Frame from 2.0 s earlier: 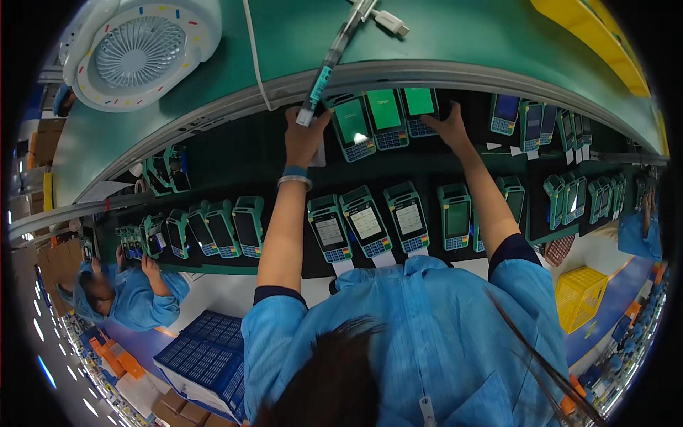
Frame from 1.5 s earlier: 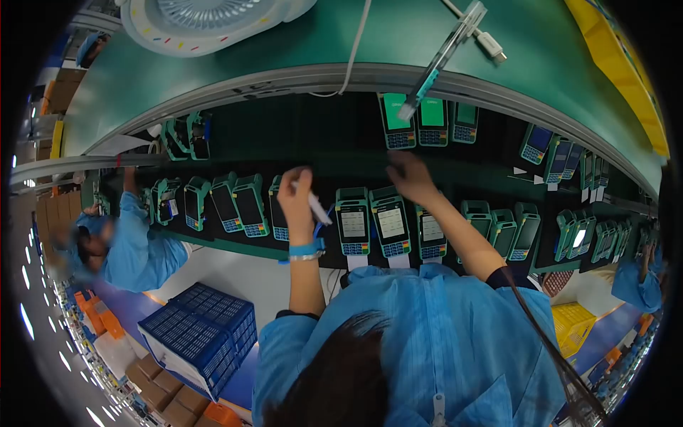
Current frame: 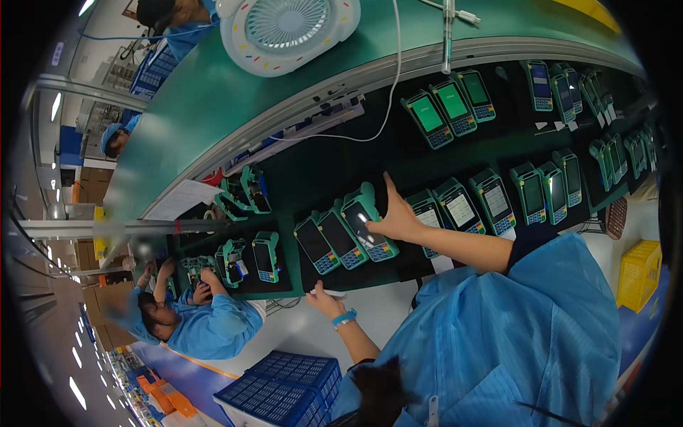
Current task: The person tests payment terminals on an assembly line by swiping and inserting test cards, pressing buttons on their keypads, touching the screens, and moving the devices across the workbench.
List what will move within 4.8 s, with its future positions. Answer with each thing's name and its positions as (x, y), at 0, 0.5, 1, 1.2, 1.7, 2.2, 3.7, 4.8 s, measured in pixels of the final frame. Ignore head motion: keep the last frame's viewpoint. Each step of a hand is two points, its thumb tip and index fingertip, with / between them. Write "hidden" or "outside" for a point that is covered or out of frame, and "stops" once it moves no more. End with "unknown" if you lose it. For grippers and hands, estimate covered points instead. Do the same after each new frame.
black tray with three green payment terminals: (341, 236) (462, 137) (463, 111) (460, 100) stops
stack of white test cards: (331, 294) (408, 210) (413, 168) (446, 143) stops
left hand: (322, 274)/(318, 272) (422, 198)/(400, 195) (427, 159)/(399, 148) (451, 144)/(431, 113) (447, 146)/(447, 111) (449, 145)/(447, 111) (445, 142)/(447, 113) (447, 140)/(450, 110)
right hand: (371, 225)/(390, 172) (499, 128)/(508, 89) (492, 93)/(496, 75) (487, 124)/(478, 105) (489, 125)/(476, 103) (489, 128)/(476, 106) (492, 133)/(474, 106) (494, 134)/(474, 107)

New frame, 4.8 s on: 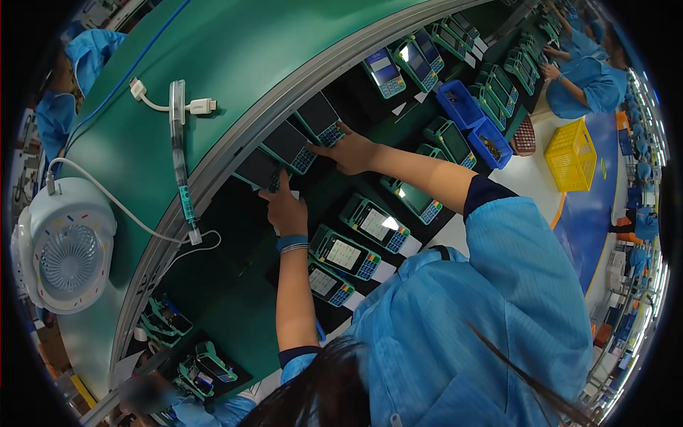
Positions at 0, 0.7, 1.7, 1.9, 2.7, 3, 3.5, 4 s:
stack of white test cards: (293, 196) (294, 195) (354, 321) (338, 318) (324, 313) (328, 314) (343, 294) (408, 239)
pair of blue bins with small parts: (475, 125) (475, 125) (485, 126) (479, 141) (192, 287) (187, 283) stops
left hand: (295, 197)/(282, 166) (296, 197)/(280, 167) (338, 310)/(326, 316) (326, 307)/(310, 314) (326, 306)/(306, 304) (330, 305)/(311, 303) (349, 287)/(327, 283) (411, 229)/(390, 231)
right hand: (343, 161)/(308, 145) (339, 164)/(309, 145) (492, 127)/(491, 119) (492, 143)/(489, 134) (190, 287)/(184, 294) (230, 317)/(210, 330) (451, 212)/(450, 196) (526, 162)/(528, 149)

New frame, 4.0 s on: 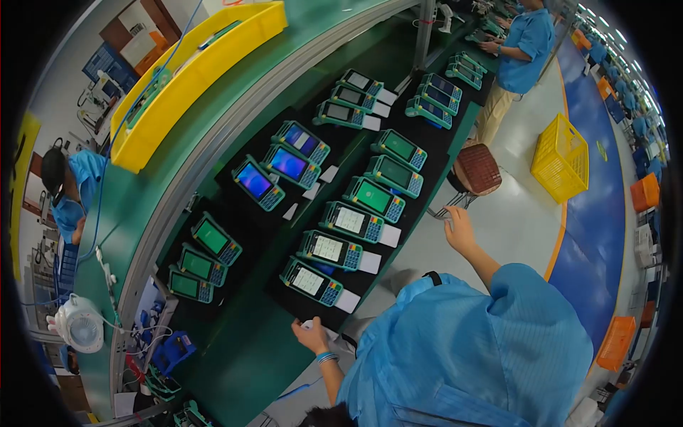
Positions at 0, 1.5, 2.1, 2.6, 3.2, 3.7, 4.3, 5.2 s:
stack of white test cards: (314, 327) (461, 72) (466, 73) (484, 49) (473, 38) (484, 43) (497, 46) (479, 44)
white test card: hidden (510, 91) (487, 96) (504, 70) (497, 58) stops
left hand: (314, 319)/(297, 320) (454, 61)/(448, 67) (463, 65)/(453, 66) (488, 48)/(478, 42) (478, 39)/(468, 34) (485, 35)/(473, 35) (492, 37)/(487, 41) (480, 39)/(470, 35)
right hand: (448, 223)/(447, 208) (516, 92)/(512, 94) (493, 96)/(489, 99) (508, 72)/(507, 73) (501, 59)/(500, 59) (501, 49)/(499, 43) (502, 55)/(503, 55) (501, 59)/(500, 61)

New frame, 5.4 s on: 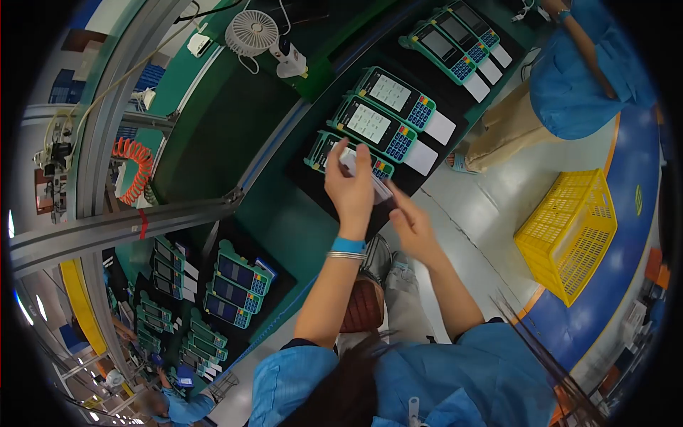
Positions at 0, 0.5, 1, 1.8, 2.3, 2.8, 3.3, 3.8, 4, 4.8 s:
stack of white test cards: (366, 176) (322, 183) (323, 189) (268, 301) (219, 279) (218, 315) (210, 310) (223, 300) (207, 305) (214, 317)
left hand: (361, 148)/(347, 143) (327, 161)/(311, 151) (327, 179)/(312, 162) (258, 290)/(261, 286) (216, 279)/(207, 265) (208, 304)/(206, 295) (203, 301)/(198, 294) (222, 298)/(211, 284) (206, 300)/(196, 288) (209, 310)/(208, 301)
right hand: (388, 207)/(391, 184) (420, 198)/(416, 198) (422, 195)/(419, 198) (288, 320)/(286, 304) (298, 298)/(303, 292) (243, 332)/(243, 312) (279, 325)/(282, 319) (279, 313)/(283, 309) (283, 313)/(288, 306) (260, 322)/(264, 317)

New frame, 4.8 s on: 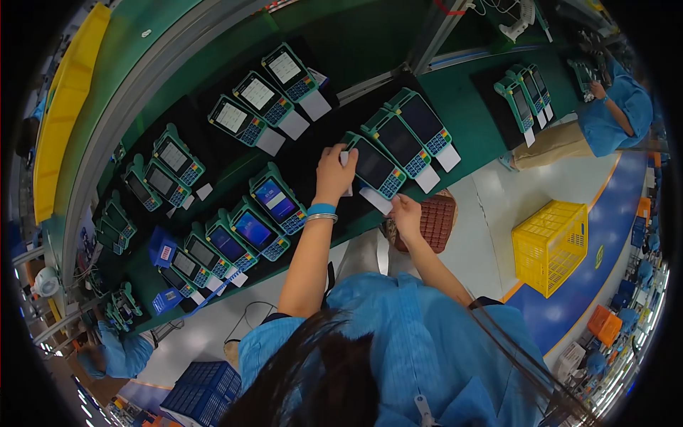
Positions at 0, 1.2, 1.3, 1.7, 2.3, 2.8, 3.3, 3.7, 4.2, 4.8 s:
stack of white test cards: (346, 169) (346, 170) (327, 197) (293, 258) (259, 212) (254, 209) (246, 209) (253, 245) (246, 235) (244, 280)
white test card: (377, 200) (406, 188) (404, 188) (401, 196) stops
white test card: hidden hidden hidden hidden hidden hidden hidden (286, 271) (290, 266) (289, 257)
left hand: (356, 152)/(345, 146) (354, 158)/(332, 139) (329, 179)/(309, 167) (270, 239)/(276, 238) (262, 209)/(252, 186) (258, 202)/(255, 185) (248, 200)/(241, 188) (250, 231)/(250, 231) (250, 231)/(240, 215) (229, 264)/(238, 261)
right hand: (395, 197)/(392, 196) (411, 186)/(409, 186) (410, 191)/(422, 184) (308, 270)/(306, 260) (321, 238)/(323, 233) (325, 237)/(327, 231) (316, 237)/(328, 227) (294, 279)/(298, 269) (295, 263)/(297, 261) (260, 297)/(258, 288)

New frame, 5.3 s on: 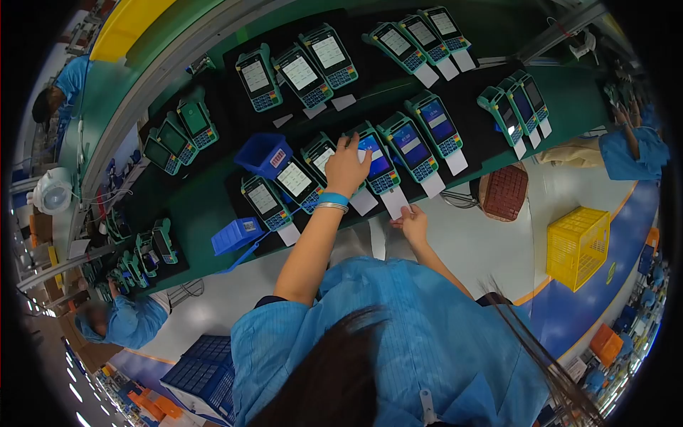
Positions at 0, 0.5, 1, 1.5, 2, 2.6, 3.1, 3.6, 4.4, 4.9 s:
stack of white test cards: (362, 159) (336, 190) (231, 251) (205, 261) (267, 228) (336, 259) (359, 231) (405, 205) (385, 194) (472, 135)
blue plastic bin with label: (264, 156) (264, 156) (242, 174) (246, 173) (538, 106) (559, 99) (571, 86) stops
small blue plastic bin: (237, 236) (237, 236) (228, 232) (219, 228) (554, 127) (584, 109) (593, 95) stops
left hand: (368, 152)/(355, 135) (342, 185)/(338, 171) (220, 234)/(211, 232) (199, 244)/(209, 213) (259, 207)/(268, 193) (316, 245)/(318, 243) (348, 214)/(345, 216) (400, 183)/(394, 181) (376, 172)/(368, 170) (481, 114)/(465, 114)
right hand: (402, 206)/(399, 205) (383, 182)/(392, 176) (249, 213)/(234, 210) (244, 210)/(250, 203) (554, 133)/(554, 141) (572, 105)/(577, 112) (519, 109)/(515, 98) (462, 105)/(453, 94) (469, 116)/(463, 102) (543, 104)/(542, 96)

